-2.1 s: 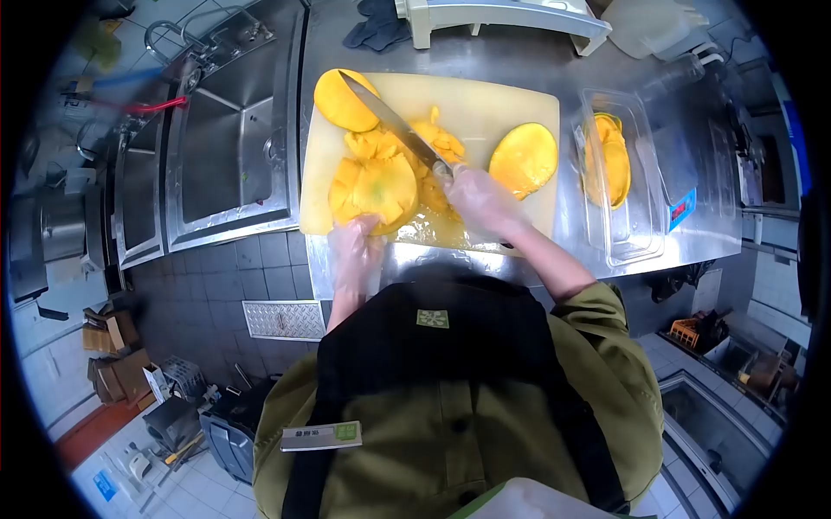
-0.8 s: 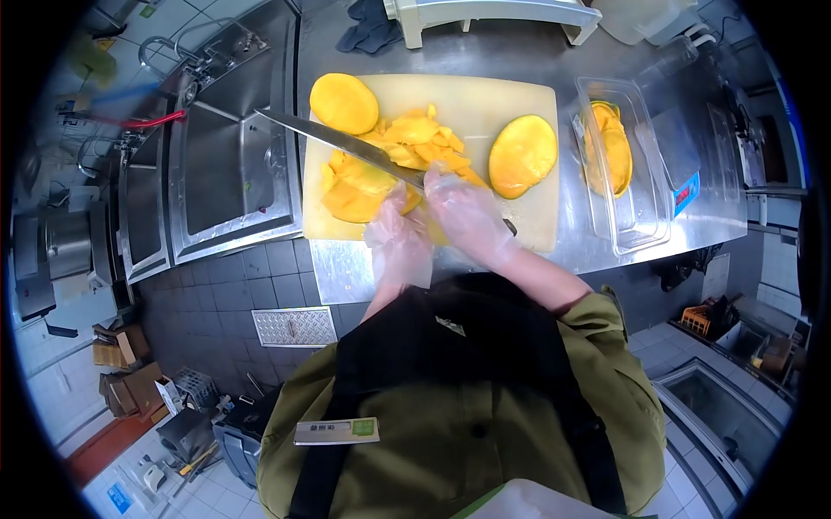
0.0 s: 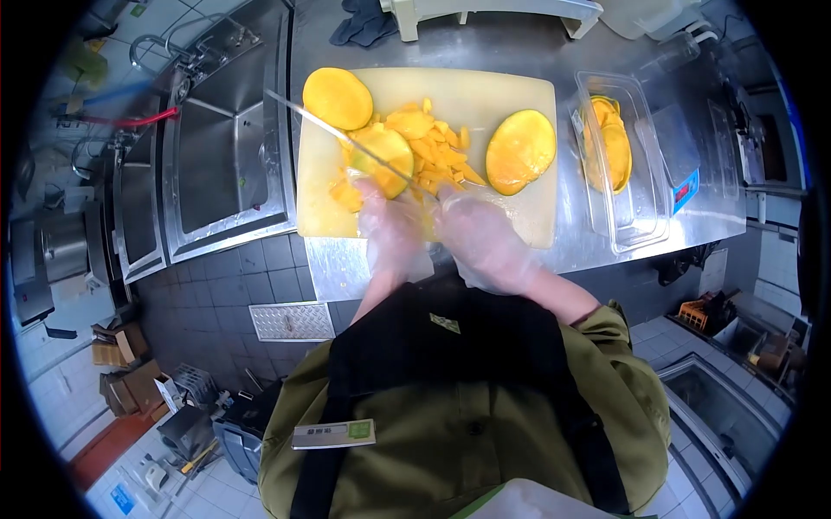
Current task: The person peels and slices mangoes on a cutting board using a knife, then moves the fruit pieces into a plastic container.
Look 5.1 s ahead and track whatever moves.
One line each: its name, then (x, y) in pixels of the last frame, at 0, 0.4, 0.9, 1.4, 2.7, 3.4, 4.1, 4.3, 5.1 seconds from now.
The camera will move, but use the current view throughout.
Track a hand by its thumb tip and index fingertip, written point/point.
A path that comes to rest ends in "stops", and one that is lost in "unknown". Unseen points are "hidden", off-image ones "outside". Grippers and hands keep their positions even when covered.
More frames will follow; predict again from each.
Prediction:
large kitchen knife: (371, 156) (378, 162) (375, 152) (422, 112) (382, 135) (375, 155) (371, 151) (380, 141) (367, 153)
mango half with green skin: (380, 160) (385, 153) (375, 160) (366, 169) (375, 155) (407, 165) (378, 188) (374, 188) (370, 192)
left hand: (368, 174)/(396, 183) (381, 171)/(401, 172) (370, 177)/(387, 160) (359, 180)/(368, 173) (393, 173)/(370, 154) (424, 196)/(404, 164) (398, 209)/(384, 187) (381, 206)/(381, 185) (391, 214)/(381, 202)
right hand: (447, 223)/(445, 214) (447, 199)/(445, 181) (433, 187)/(433, 177) (452, 165)/(456, 161) (463, 188)/(466, 172) (466, 182)/(455, 156) (441, 190)/(450, 183) (443, 185)/(451, 181) (437, 191)/(437, 185)

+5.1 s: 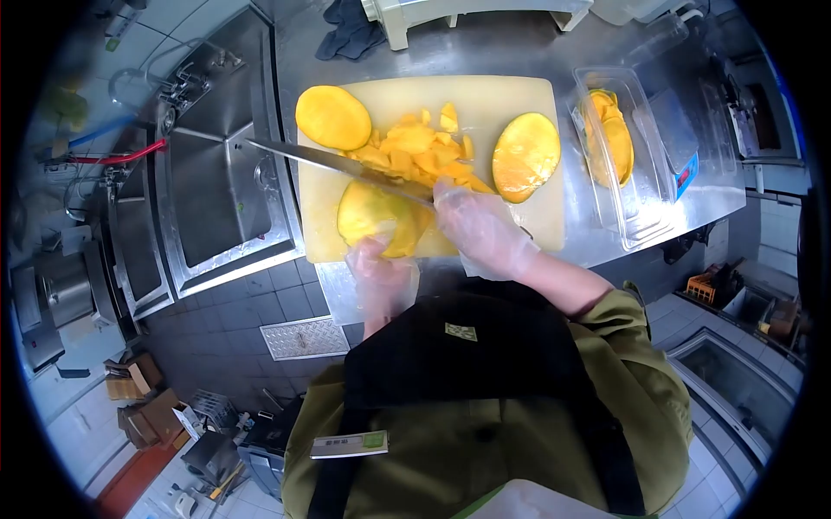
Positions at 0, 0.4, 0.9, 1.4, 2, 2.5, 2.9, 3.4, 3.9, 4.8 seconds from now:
large kitchen knife: (374, 178) (370, 168) (382, 148) (394, 165) (408, 192) (395, 186) (399, 145) (413, 109) (400, 166) (390, 189)
mango half with green skin: (380, 217) (385, 213) (400, 189) (439, 207) (425, 201) (438, 210) (431, 205) (407, 187) (401, 192) (400, 203)
left hand: (405, 238)/(392, 226) (408, 226)/(365, 197) (399, 219)/(400, 204) (421, 220)/(415, 184) (430, 207)/(421, 184) (448, 220)/(432, 184) (446, 228)/(394, 173) (408, 214)/(388, 195) (397, 200)/(387, 178) (417, 213)/(408, 194)
right hand: (450, 210)/(449, 204) (442, 207)/(444, 199) (449, 171)/(454, 164) (467, 183)/(462, 174) (492, 194)/(479, 172) (488, 193)/(477, 169) (461, 187)/(468, 186) (461, 166)/(461, 156) (486, 176)/(477, 155) (476, 187)/(458, 160)

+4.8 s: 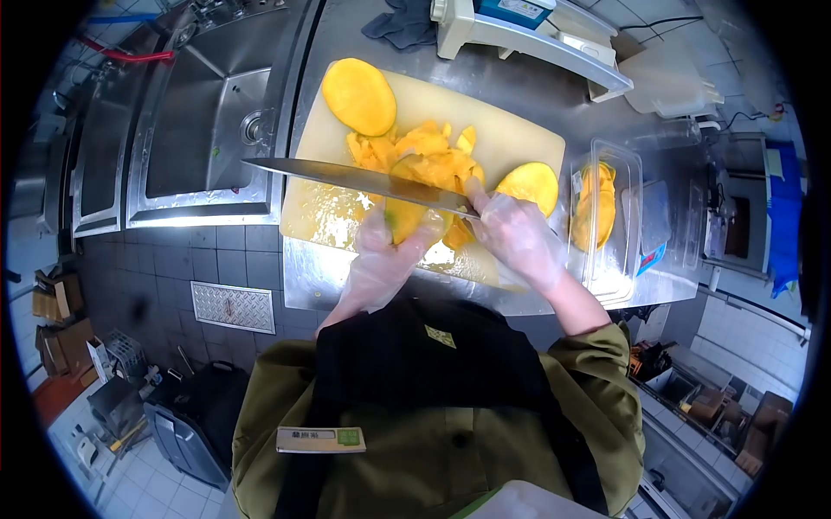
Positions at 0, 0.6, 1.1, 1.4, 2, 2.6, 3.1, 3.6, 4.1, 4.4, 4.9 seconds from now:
large kitchen knife: (403, 189) (389, 161) (399, 164) (422, 148) (367, 180) (411, 148) (402, 151) (358, 194) (364, 192) (358, 181) (406, 165)
mango half with green skin: (415, 208) (396, 216) (378, 213) (358, 201) (349, 193) (345, 191) (333, 186) (329, 187) (329, 185) (326, 186) (333, 194)
left hand: (430, 223)/(424, 201) (409, 233)/(405, 212) (361, 214)/(371, 192) (360, 214)/(358, 193) (370, 223)/(368, 193) (372, 212)/(331, 177) (338, 212)/(315, 178) (330, 201)/(341, 173) (360, 211)/(367, 205) (337, 210)/(370, 201) (334, 225)/(345, 182)
right hand: (485, 216)/(478, 186) (447, 204)/(458, 205) (448, 205)/(452, 208) (451, 197)/(464, 205) (437, 219)/(437, 217) (441, 197)/(452, 206) (434, 213)/(443, 213) (437, 258)/(435, 251) (435, 245)/(434, 231) (421, 231)/(421, 221) (434, 219)/(439, 217)

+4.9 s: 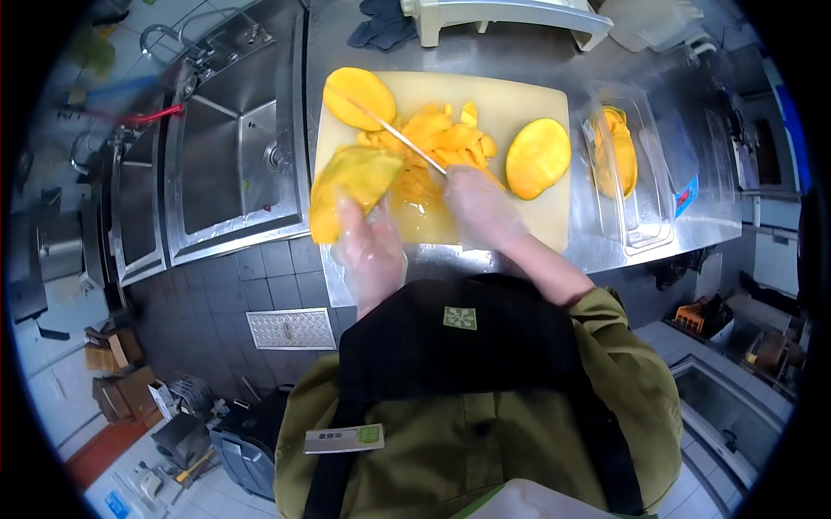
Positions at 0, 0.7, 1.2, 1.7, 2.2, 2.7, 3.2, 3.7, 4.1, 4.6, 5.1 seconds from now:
large kitchen knife: (410, 145) (405, 165) (424, 141) (426, 165) (513, 214) (562, 174) (566, 145) (578, 130) (573, 138) (565, 143) (584, 137)
mango half with green skin: (351, 187) (409, 179) (384, 195) (369, 178) (508, 116) (623, 123) stops
small bunch of mango bits: hidden hidden hidden hidden hidden (491, 113) (489, 109) (486, 106) (538, 97) (538, 96) (525, 111)
left hand: (342, 198)/(349, 164) (406, 180)/(400, 176) (374, 214)/(377, 195) (352, 183)/(359, 176) (520, 99)/(528, 95) (469, 38)/(456, 40) (479, 111)/(466, 102) (489, 114)/(475, 104) (534, 104)/(532, 97) (530, 102)/(528, 97) (541, 99)/(532, 93)
right hand: (448, 189)/(454, 187) (481, 187)/(481, 179) (454, 200)/(471, 191) (452, 203)/(458, 212) (508, 229)/(510, 244) (569, 214)/(562, 226) (576, 192)/(574, 195) (585, 175)/(585, 176) (577, 169)/(579, 175) (577, 177)/(578, 182) (595, 173)/(593, 187)

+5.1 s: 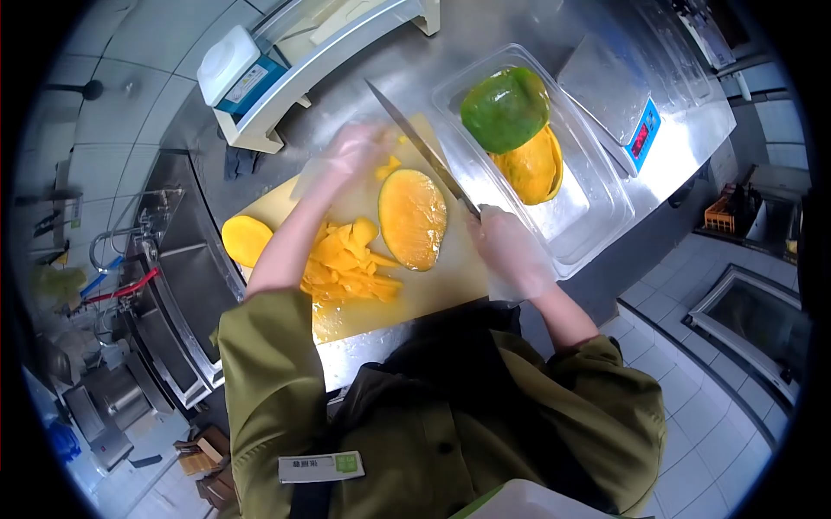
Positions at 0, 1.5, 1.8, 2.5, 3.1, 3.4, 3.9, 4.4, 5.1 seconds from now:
large kitchen knife: (444, 175) (452, 224) (382, 233) (358, 248) (376, 222) (358, 264) (352, 274) (354, 270) (409, 249)
oval mango half with yellow flesh: (413, 218) (417, 211) (308, 296) (229, 337) (286, 306) (278, 310) stops
left hand: (393, 145)/(384, 141) (396, 197)/(403, 192) (273, 307)/(269, 267) (197, 349)/(205, 302) (255, 312)/(247, 307) (297, 261)/(294, 258) (310, 260)/(305, 259) (315, 261)/(312, 256) (281, 243)/(286, 234)
right hand: (470, 217)/(484, 225) (447, 260)/(464, 249) (412, 293)/(421, 276) (396, 288)/(405, 271) (414, 247)/(420, 235) (364, 276)/(378, 283) (351, 283)/(369, 291) (360, 284)/(376, 292) (418, 277)/(432, 278)

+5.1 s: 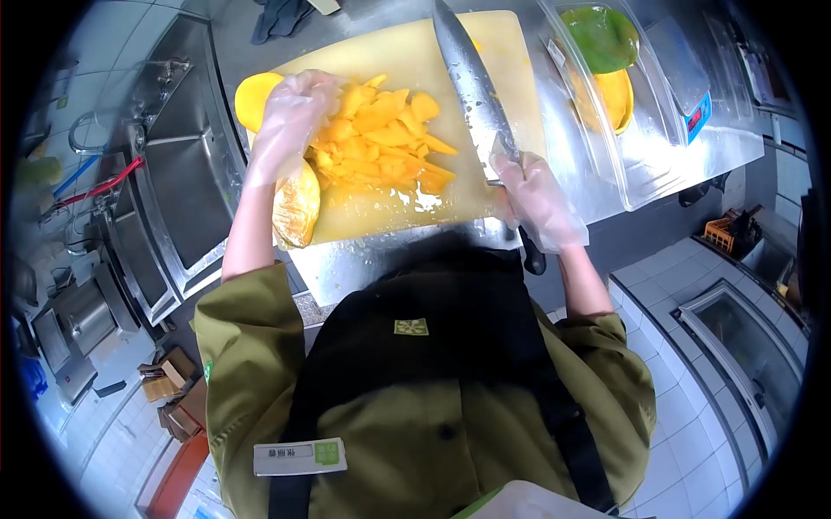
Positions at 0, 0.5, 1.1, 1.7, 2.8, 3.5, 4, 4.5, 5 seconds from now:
large kitchen knife: (488, 130) (390, 124) (451, 39) (462, 48) (499, 127) (557, 94) (717, 152) (593, 91) (379, 170)
left hand: (329, 88)/(334, 83) (386, 156)/(379, 126) (394, 92)/(402, 64) (413, 104)/(431, 91) (407, 106)/(420, 94) (441, 60)/(438, 61) (608, 75)/(608, 73) (486, 123)/(492, 103) (289, 201)/(290, 194)
right hand: (497, 161)/(501, 172) (464, 127)/(456, 119) (486, 62)/(504, 60) (500, 69)/(524, 83) (550, 176)/(550, 172) (577, 166)/(594, 162) (697, 193)/(680, 192) (610, 155)/(606, 168) (426, 205)/(452, 203)

